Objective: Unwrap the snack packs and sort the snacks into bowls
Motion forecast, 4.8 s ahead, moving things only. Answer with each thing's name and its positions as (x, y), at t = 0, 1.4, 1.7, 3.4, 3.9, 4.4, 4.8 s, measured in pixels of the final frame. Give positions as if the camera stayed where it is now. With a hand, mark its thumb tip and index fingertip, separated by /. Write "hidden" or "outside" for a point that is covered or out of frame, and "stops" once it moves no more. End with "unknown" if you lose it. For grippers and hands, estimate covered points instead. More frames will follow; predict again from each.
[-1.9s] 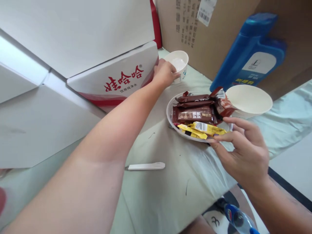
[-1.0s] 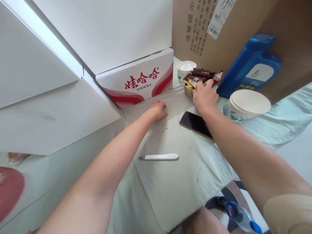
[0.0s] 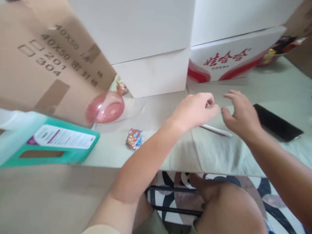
white paper cup with blue print: outside outside outside outside (295, 89) (220, 64) (149, 104)
translucent pink plastic bowl: (106, 108) (125, 90) (182, 94) (190, 101) stops
clear plastic wrap: (134, 138) (164, 127) hidden (162, 121) (162, 121) (139, 120) (120, 125)
pair of blue and brown snack packs: (134, 138) (163, 126) (156, 117) (159, 121) (160, 121) (139, 120) (124, 124)
left hand: (214, 108)/(212, 110) (138, 122)/(138, 120) (179, 117)/(182, 118) (163, 124)/(160, 114) (164, 124)/(160, 115) (141, 119)/(135, 112) (113, 121)/(130, 116)
right hand: (224, 108)/(222, 95) (164, 137)/(164, 126) (169, 146)/(162, 135) outside unknown

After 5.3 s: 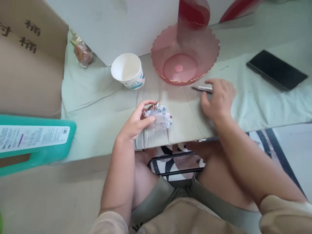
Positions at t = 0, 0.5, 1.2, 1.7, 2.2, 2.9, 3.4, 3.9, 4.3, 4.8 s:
white utility knife: (207, 89) (170, 111) (168, 114) (202, 95) (210, 98) stops
clear plastic wrap: (158, 117) (157, 102) (140, 93) (157, 105) (162, 109) (168, 110) (166, 121) (158, 128) (161, 134) (159, 125)
pair of blue and brown snack packs: (158, 117) (157, 101) (140, 94) (157, 105) (171, 111) (173, 111) (166, 117) (166, 117) (166, 117) (160, 118)
left hand: (156, 117)/(153, 101) (163, 113)/(150, 94) (144, 102)/(134, 90) (159, 111)/(150, 96) (151, 106)/(148, 103) (147, 107)/(143, 99) (146, 119)/(148, 120) (147, 146)/(150, 148) (145, 139)/(145, 122) (145, 119)/(139, 106)
right hand: (205, 94)/(202, 87) (171, 114)/(170, 117) (169, 115)/(179, 124) (202, 97)/(200, 94) (183, 112)/(173, 105) (200, 104)/(194, 98) (190, 122)/(185, 125) (183, 138)/(184, 139) (183, 131)/(178, 120) (163, 126)/(154, 109)

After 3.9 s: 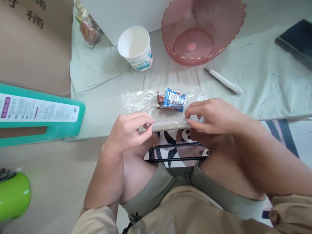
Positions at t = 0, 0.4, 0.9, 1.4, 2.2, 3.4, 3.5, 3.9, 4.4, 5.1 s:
clear plastic wrap: (163, 109) (166, 116) (164, 108) (165, 111) (169, 111) (169, 103) (169, 103) (172, 101) (173, 102) (168, 102)
pair of blue and brown snack packs: (172, 99) (172, 99) (166, 102) (185, 96) (194, 44) stops
left hand: (151, 125)/(155, 127) (149, 119)/(150, 103) (150, 101)/(144, 87) (151, 118)/(148, 96) (151, 117)/(148, 94) (165, 103)/(168, 89) (162, 102)/(164, 88) (155, 103)/(153, 91) (153, 112)/(151, 94) (149, 109)/(144, 92)
right hand: (189, 120)/(189, 122) (189, 114)/(184, 103) (168, 109)/(160, 91) (179, 106)/(174, 85) (208, 51)/(203, 41) (182, 80)/(189, 86) (185, 79)/(193, 85) (196, 76)/(210, 78) (194, 83)/(193, 72) (190, 94)/(193, 74)

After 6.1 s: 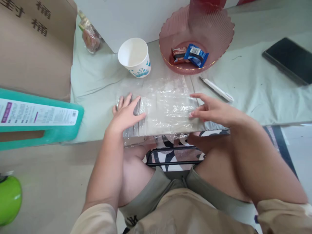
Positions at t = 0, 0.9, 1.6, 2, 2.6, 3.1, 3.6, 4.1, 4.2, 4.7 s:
clear plastic wrap: (163, 109) (156, 110) (157, 108) (157, 103) (154, 101) (160, 108) (163, 108) (164, 108) (163, 108) (159, 107)
left hand: (145, 113)/(139, 96) (138, 111)/(135, 91) (142, 134)/(146, 119) (126, 113)/(127, 116) (118, 94)/(119, 99) (129, 103)/(126, 98) (152, 110)/(157, 97) (139, 103)/(131, 92) (143, 108)/(134, 94) (139, 105)/(125, 81)
right hand: (190, 114)/(187, 98) (185, 136)/(168, 124) (188, 115)/(182, 120) (191, 109)/(189, 108) (189, 96)/(192, 88) (195, 106)/(197, 84) (176, 118)/(165, 103) (181, 116)/(181, 106) (181, 115)/(179, 104) (180, 113)/(179, 97)

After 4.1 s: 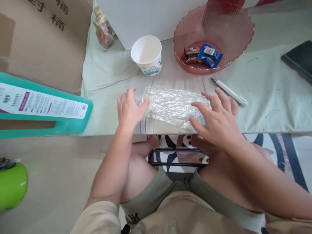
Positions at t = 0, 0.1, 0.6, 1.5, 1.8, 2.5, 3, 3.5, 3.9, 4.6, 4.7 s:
clear plastic wrap: (173, 107) (172, 106) (168, 105) (175, 94) (176, 93) (183, 102) (188, 105) (181, 107) (175, 107) (177, 112) (177, 112)
left hand: (148, 100)/(140, 89) (152, 106)/(143, 91) (148, 102)/(136, 77) (153, 85)/(161, 79) (164, 90)/(168, 85) (168, 91)/(162, 76) (164, 87)/(157, 90) (159, 89)/(156, 91) (155, 91)/(154, 92) (169, 102)/(168, 83) (170, 101)/(170, 82)
right hand: (190, 116)/(190, 106) (190, 115)/(189, 104) (190, 112)/(189, 96) (179, 89)/(182, 89) (181, 89)/(182, 83) (189, 86)/(186, 90) (189, 86)/(194, 87) (187, 90)/(190, 90) (197, 92)/(187, 95) (183, 102)/(181, 94) (184, 101)/(183, 100)

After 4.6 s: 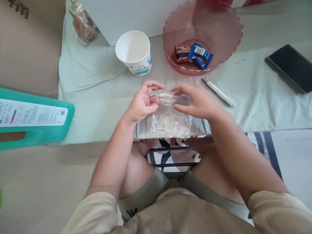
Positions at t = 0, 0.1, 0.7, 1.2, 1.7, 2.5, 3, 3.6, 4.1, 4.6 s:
clear plastic wrap: (170, 116) (170, 116) (166, 93) (165, 100) (167, 102) (168, 107) (170, 103) (165, 94) hidden hidden
left hand: (161, 106)/(159, 86) (162, 106)/(161, 84) (156, 98)/(155, 90) (154, 96)/(155, 95) (150, 95)/(149, 96) (147, 86)/(165, 85) (162, 95)/(161, 95) (160, 96)/(153, 93) (132, 53)/(134, 45) (135, 39)/(140, 36)
right hand: (175, 105)/(173, 97) (176, 104)/(175, 103) (171, 100)/(174, 91) (175, 96)/(170, 96) (185, 88)/(178, 99) (166, 110)/(169, 110) (177, 97)/(177, 96) (176, 93)/(183, 83) (169, 94)/(169, 87) (172, 92)/(170, 86)

